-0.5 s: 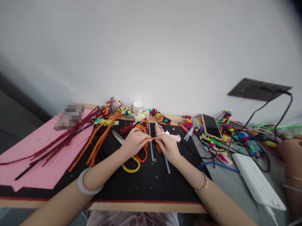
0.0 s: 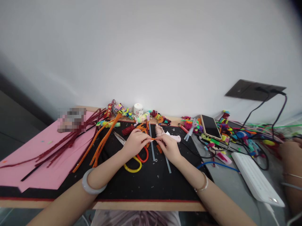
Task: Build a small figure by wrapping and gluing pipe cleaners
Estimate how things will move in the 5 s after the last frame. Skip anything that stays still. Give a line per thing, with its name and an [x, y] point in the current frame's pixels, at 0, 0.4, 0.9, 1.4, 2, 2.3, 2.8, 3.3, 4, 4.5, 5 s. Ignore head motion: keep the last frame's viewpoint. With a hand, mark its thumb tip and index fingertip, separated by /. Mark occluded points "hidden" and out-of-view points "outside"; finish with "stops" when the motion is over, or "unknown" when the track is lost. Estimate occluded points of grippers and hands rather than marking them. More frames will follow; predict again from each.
short orange pipe cleaner piece: [153, 139] [153, 139] [154, 137] [159, 148] [157, 144] [156, 140] [156, 141] [157, 140] [153, 137] stops
left hand: [152, 139]/[151, 141] [152, 140]/[152, 140] [145, 131]/[145, 133] [155, 146]/[158, 143] [151, 139]/[155, 136] [152, 140]/[155, 135] [153, 141]/[156, 140] [154, 142]/[156, 140] [151, 140]/[151, 140] stops
right hand: [157, 140]/[155, 141] [158, 140]/[155, 141] [159, 139]/[158, 139] [165, 136]/[161, 135] [160, 146]/[157, 145] [160, 141]/[158, 140] [160, 140]/[157, 138] [160, 141]/[159, 137] [186, 124]/[189, 118] [200, 124]/[214, 123] unknown

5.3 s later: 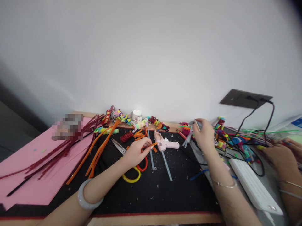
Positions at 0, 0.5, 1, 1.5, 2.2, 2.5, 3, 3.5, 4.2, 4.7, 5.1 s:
short orange pipe cleaner piece: [154, 144] [155, 144] [155, 143] [152, 141] [153, 142] [152, 140] [144, 132] stops
left hand: [151, 147]/[152, 147] [150, 145]/[151, 146] [151, 145]/[152, 144] [148, 142]/[151, 145] [151, 144]/[152, 147] [149, 142]/[150, 147] [142, 137]/[143, 139] stops
right hand: [193, 125]/[194, 121] [156, 146]/[155, 149] [157, 146]/[156, 150] [156, 146]/[155, 150] [160, 144]/[160, 149] [163, 143]/[159, 142] [166, 148]/[164, 139] [161, 144]/[160, 140] [158, 146]/[157, 141] stops

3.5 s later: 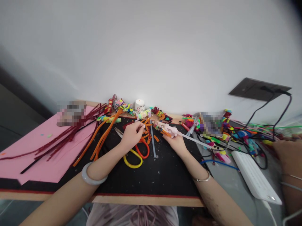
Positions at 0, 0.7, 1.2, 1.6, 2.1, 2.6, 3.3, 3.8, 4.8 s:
right hand: [163, 134]/[162, 130] [161, 136]/[159, 132] [160, 136]/[159, 131] [161, 136]/[160, 131] [162, 135]/[160, 130] [162, 134]/[161, 130] [163, 133]/[161, 129] [161, 134]/[160, 132] [159, 135]/[162, 137]

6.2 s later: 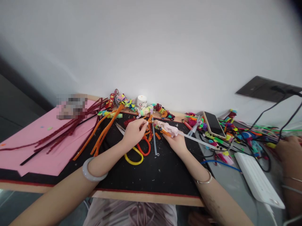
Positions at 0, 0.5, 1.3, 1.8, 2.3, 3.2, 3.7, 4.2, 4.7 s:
short orange pipe cleaner piece: [150, 120] [149, 121] [154, 124] [158, 132] stops
left hand: [147, 124]/[148, 127] [146, 123]/[147, 126] [150, 125]/[150, 129] [155, 133]/[155, 136] [154, 132]/[154, 136] [154, 132]/[157, 130] [156, 134]/[156, 132] stops
right hand: [163, 132]/[162, 130] [165, 131]/[163, 127] [169, 133]/[170, 119] [162, 135]/[158, 127] [163, 134]/[158, 127] [163, 133]/[160, 130] stops

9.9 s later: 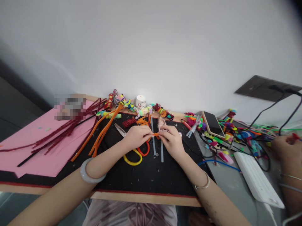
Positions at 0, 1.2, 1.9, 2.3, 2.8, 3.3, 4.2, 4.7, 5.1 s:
short orange pipe cleaner piece: [156, 134] [156, 134] [158, 128] [157, 132] [154, 135] stops
left hand: [152, 135]/[151, 137] [154, 136]/[153, 137] [151, 128]/[150, 130] [147, 123]/[143, 130] [152, 130]/[146, 133] [150, 127]/[148, 132] [147, 122]/[149, 121] [142, 126]/[145, 126] [145, 123]/[149, 122]

